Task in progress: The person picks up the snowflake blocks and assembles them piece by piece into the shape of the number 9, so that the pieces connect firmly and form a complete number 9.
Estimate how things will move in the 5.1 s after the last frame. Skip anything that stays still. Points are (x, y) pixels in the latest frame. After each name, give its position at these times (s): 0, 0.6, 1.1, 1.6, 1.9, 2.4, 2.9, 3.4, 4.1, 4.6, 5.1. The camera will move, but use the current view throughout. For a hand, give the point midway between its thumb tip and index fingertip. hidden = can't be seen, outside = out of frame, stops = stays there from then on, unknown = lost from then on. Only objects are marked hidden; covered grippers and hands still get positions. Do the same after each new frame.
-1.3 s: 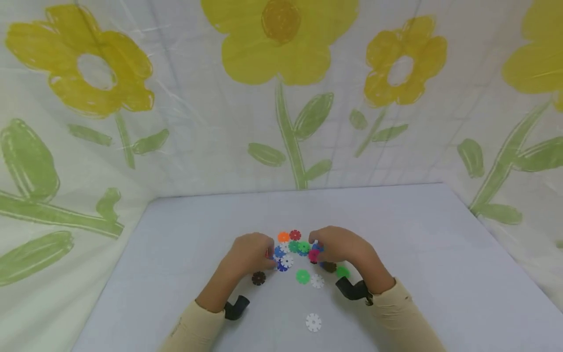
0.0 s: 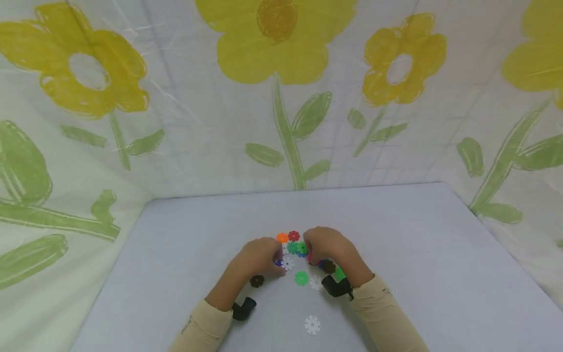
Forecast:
dark blue snowflake block: (278, 263) (279, 262) (271, 236) (277, 229) (279, 228) (280, 234) (284, 233) (279, 225) (271, 222) (267, 227) (269, 227)
pink snowflake block: (311, 258) (308, 259) (295, 245) (293, 230) (295, 231) (293, 235) (292, 236) (290, 225) (281, 223) (279, 227) (281, 228)
red snowflake block: (294, 236) (294, 236) (294, 236) (294, 236) (294, 236) (294, 236) (294, 236) (294, 236) (294, 236) (304, 233) (313, 234)
left hand: (278, 270) (277, 270) (270, 243) (277, 238) (279, 237) (278, 238) (278, 237) (285, 230) (277, 228) (280, 230) (280, 231)
right hand: (309, 258) (308, 261) (292, 248) (287, 229) (289, 230) (288, 234) (287, 233) (287, 221) (288, 229) (300, 237) (311, 235)

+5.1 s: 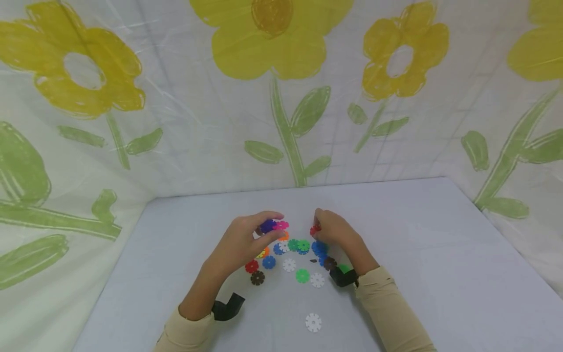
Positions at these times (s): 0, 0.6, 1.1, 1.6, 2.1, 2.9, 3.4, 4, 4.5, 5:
dark blue snowflake block: (268, 225) (265, 218) (262, 215) (267, 223) (266, 222) (267, 197) (261, 202) (250, 198) (249, 200) (258, 211)
pink snowflake block: (281, 226) (275, 219) (273, 217) (278, 227) (279, 228) (273, 210) (269, 216) (246, 207) (239, 208) (245, 213)
red snowflake block: (314, 231) (299, 205) (294, 209) (292, 218) (291, 220) (286, 214) (280, 222) (252, 218) (243, 219) (235, 219)
left hand: (280, 229) (274, 223) (273, 222) (276, 230) (277, 229) (263, 210) (259, 207) (248, 203) (247, 202) (257, 213)
right hand: (312, 232) (293, 210) (288, 215) (288, 220) (288, 223) (280, 223) (273, 228) (279, 240) (266, 251) (265, 262)

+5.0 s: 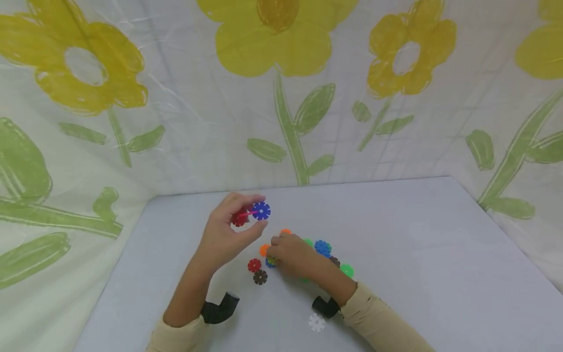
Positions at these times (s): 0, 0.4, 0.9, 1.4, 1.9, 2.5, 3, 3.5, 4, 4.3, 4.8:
dark blue snowflake block: (261, 210) (264, 212) (264, 211) (273, 217) (274, 226) (278, 228) (267, 225) (257, 211) (252, 206) stops
pink snowflake block: (249, 212) (252, 215) (253, 216) (259, 220) (261, 228) (267, 230) (255, 228) (246, 220) (246, 218) (247, 218) (248, 214)
red snowflake block: (239, 218) (242, 222) (248, 222) (253, 227) (256, 231) hidden hidden (250, 235) (255, 234) (257, 232) (258, 229)
yellow snowflake block: (272, 259) (278, 241) (288, 214) (287, 215) (285, 222) (288, 222) (281, 216) (270, 202) (258, 196) stops
red snowflake block: (254, 265) (254, 265) (254, 265) (254, 265) (254, 265) (254, 265) (254, 265) (263, 268) (271, 270) (273, 273) (286, 223)
left hand: (261, 212) (264, 214) (264, 213) (271, 220) (272, 228) (276, 231) (267, 226) (255, 214) (253, 212) stops
right hand: (267, 261) (273, 255) (284, 213) (285, 215) (283, 222) (283, 223) (278, 212) (251, 276) (265, 276) (270, 274) (278, 234)

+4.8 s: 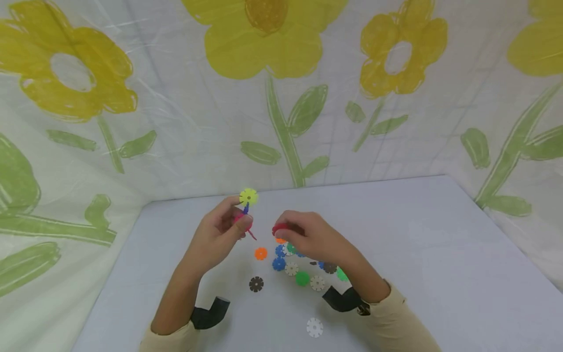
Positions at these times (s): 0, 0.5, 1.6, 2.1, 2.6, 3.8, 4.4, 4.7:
dark blue snowflake block: (246, 208) (269, 230) (271, 233) (268, 242) (261, 257) (266, 253) (243, 232) hidden
pink snowflake block: (241, 219) (256, 237) (259, 245) (261, 253) (254, 269) (263, 265) (240, 243) (238, 241)
red snowflake block: (252, 234) (259, 257) (257, 261) (263, 265) (257, 284) (268, 281) (245, 256) (236, 256)
yellow snowflake block: (249, 198) (277, 220) (278, 226) (278, 229) (270, 244) (276, 239) (249, 219) (247, 217)
red snowflake block: (280, 228) (295, 211) (291, 220) (288, 219) hidden (283, 237) (258, 212) (258, 213)
left hand: (248, 214) (269, 234) (270, 237) (271, 238) (266, 246) (271, 237) (246, 217) (243, 215)
right hand: (272, 238) (289, 219) (286, 221) (280, 225) unknown

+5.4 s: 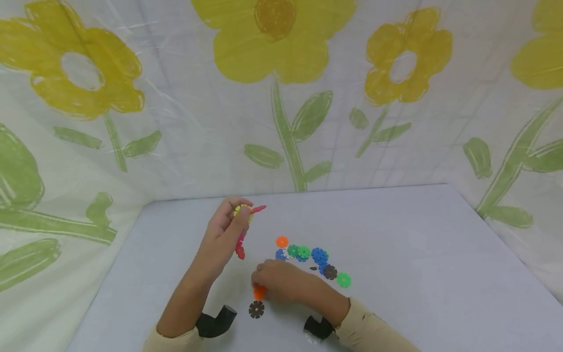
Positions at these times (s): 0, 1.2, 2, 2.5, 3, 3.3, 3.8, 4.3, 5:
pink snowflake block: (241, 240) hidden hidden (256, 248) (265, 253) (264, 251) (261, 250) (255, 243) (255, 245)
red snowflake block: (240, 251) (247, 251) (249, 251) (260, 261) (275, 263) (272, 262) (264, 256) hidden hidden
yellow snowflake block: (242, 212) (226, 214) (230, 215) (262, 226) (270, 229) (272, 230) (268, 234) (265, 232) (264, 231)
red snowflake block: (258, 209) (240, 202) (243, 204) (271, 217) (278, 220) (279, 223) (277, 229) stops
orange snowflake block: (259, 292) (259, 254) (257, 253) (267, 269) (282, 272) (278, 270) (269, 260) stops
orange snowflake block: (281, 242) hidden hidden hidden hidden hidden hidden hidden (292, 233)
left hand: (247, 210) (236, 208) (239, 210) (260, 215) (273, 219) (274, 220) (274, 224) (281, 231) (280, 231)
right hand: (257, 294) (253, 264) (252, 263) (267, 243) (275, 255) (278, 253) (287, 247) (293, 253) (285, 232)

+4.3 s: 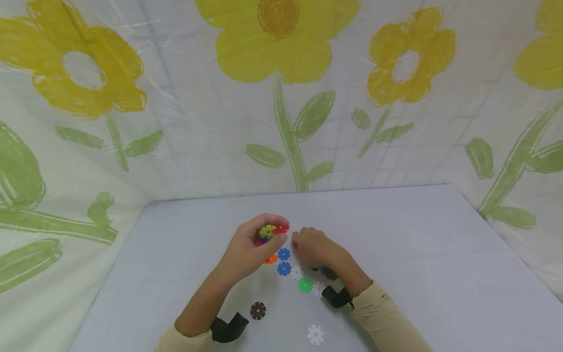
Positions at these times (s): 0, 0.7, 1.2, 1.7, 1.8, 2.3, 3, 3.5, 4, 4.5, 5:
pink snowflake block: (258, 243) (257, 245) hidden hidden hidden (262, 266) (256, 268) (250, 245) (249, 250) (250, 250) (251, 240)
red snowflake block: hidden hidden (264, 261) (265, 268) (265, 270) (266, 278) (256, 278) (254, 260) (253, 264) (254, 265) (251, 250)
yellow snowflake block: (267, 232) (267, 231) (264, 231) (268, 235) (268, 236) (266, 234) (263, 234) (264, 222) (262, 226) (262, 226) (264, 221)
orange snowflake block: (271, 259) (270, 258) (268, 263) (268, 266) (269, 266) (272, 287) (261, 290) (256, 270) (256, 272) (259, 275) (252, 255)
orange snowflake block: hidden (294, 233) (298, 226) (296, 228) (296, 228) (292, 227) (286, 233) (287, 218) stops
left hand: (284, 232) (283, 231) (281, 227) (284, 234) (285, 234) (282, 232) (275, 230) (256, 212) (258, 215) stops
right hand: (294, 254) (287, 232) (294, 222) (296, 224) (295, 224) (288, 223) (281, 228) (285, 215) (283, 217) stops

